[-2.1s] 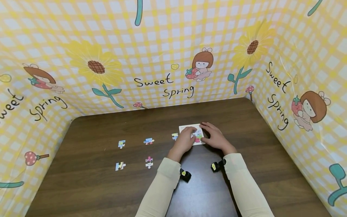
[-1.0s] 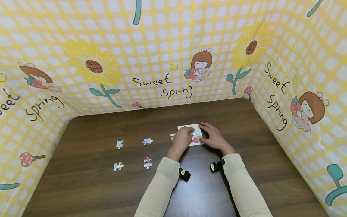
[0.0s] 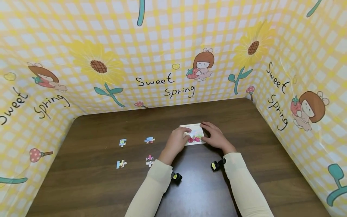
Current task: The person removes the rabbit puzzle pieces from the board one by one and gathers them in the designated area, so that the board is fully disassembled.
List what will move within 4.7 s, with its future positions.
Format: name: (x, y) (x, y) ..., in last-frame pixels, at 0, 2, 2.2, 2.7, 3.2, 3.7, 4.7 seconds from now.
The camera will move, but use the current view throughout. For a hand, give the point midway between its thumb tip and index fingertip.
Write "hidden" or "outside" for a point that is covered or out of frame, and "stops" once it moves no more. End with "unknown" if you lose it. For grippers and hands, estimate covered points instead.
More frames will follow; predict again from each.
pale blue and white puzzle piece: (192, 133) (179, 157) stops
left hand: (185, 133) (170, 156) (170, 156) (171, 156) (173, 156) (179, 143) (182, 137)

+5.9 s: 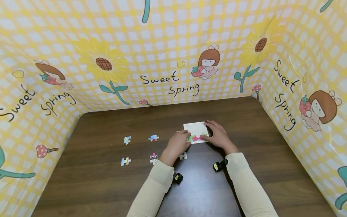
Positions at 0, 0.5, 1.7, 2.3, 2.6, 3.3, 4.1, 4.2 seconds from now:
green puzzle piece with pink corner: (190, 138) (191, 139) (190, 138) (191, 138) (190, 138) (191, 138) (162, 153) (156, 156)
left hand: (185, 138) (186, 137) (185, 138) (186, 137) (185, 136) (184, 136) (155, 152) (150, 155)

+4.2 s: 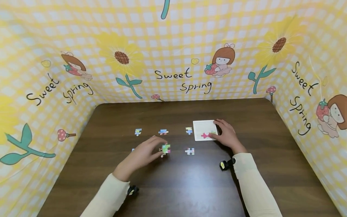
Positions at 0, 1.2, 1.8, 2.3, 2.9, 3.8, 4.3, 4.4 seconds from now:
green puzzle piece with pink corner: (166, 149) (132, 173) stops
left hand: (159, 147) (127, 170) (126, 172) (126, 172) (127, 167) (194, 132) (202, 132) (202, 132)

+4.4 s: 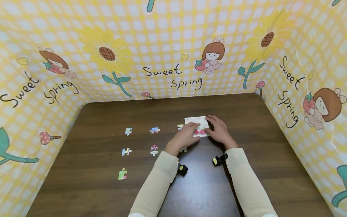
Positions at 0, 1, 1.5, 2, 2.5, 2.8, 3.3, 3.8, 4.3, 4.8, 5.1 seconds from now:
bright pink puzzle piece: (198, 132) (198, 132) (198, 132) (198, 132) (198, 131) (185, 125) (164, 138) (154, 163) (154, 170) stops
left hand: (194, 130) (191, 132) (190, 130) (189, 130) (189, 129) (176, 125) (155, 139) (145, 162) (145, 168) stops

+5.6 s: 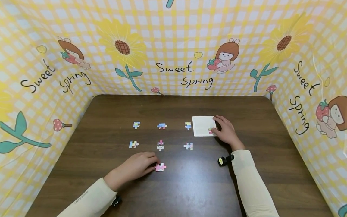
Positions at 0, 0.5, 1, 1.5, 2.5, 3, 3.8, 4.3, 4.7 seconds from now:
left hand: (153, 165) (152, 164) (162, 157) (195, 138) (207, 128) stops

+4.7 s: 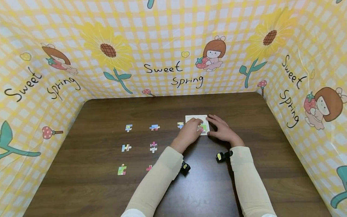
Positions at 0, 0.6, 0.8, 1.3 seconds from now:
green puzzle piece with pink edge: (202, 128) (196, 134) (193, 141) (186, 160)
left hand: (197, 126) (189, 133) (186, 140) (180, 157)

